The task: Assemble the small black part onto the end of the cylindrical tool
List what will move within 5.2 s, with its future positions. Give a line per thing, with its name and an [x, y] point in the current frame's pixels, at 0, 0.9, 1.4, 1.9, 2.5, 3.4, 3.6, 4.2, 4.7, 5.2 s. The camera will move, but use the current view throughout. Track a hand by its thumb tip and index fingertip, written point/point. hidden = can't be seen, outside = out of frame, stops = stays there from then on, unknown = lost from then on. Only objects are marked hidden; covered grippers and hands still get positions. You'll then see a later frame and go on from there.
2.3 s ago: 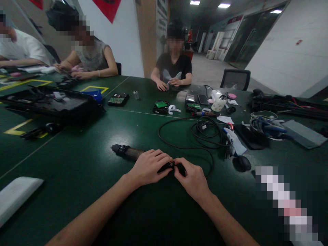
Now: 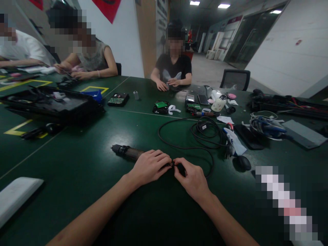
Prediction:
left hand: [169, 166]/[170, 162] [169, 168]/[173, 163] [171, 167]/[170, 163] [170, 167]/[171, 161] [171, 167]/[171, 162] [169, 167]/[170, 163] [170, 167]/[169, 162] [169, 168]/[176, 163] [168, 168]/[178, 161] [170, 168]/[179, 160]
right hand: [176, 167]/[174, 163] [177, 168]/[174, 164] [176, 167]/[174, 161] [177, 167]/[173, 158] [178, 167]/[175, 155] [177, 168]/[175, 165] [177, 167]/[175, 165] [178, 167]/[174, 165] [178, 167]/[174, 163] [177, 167]/[173, 162]

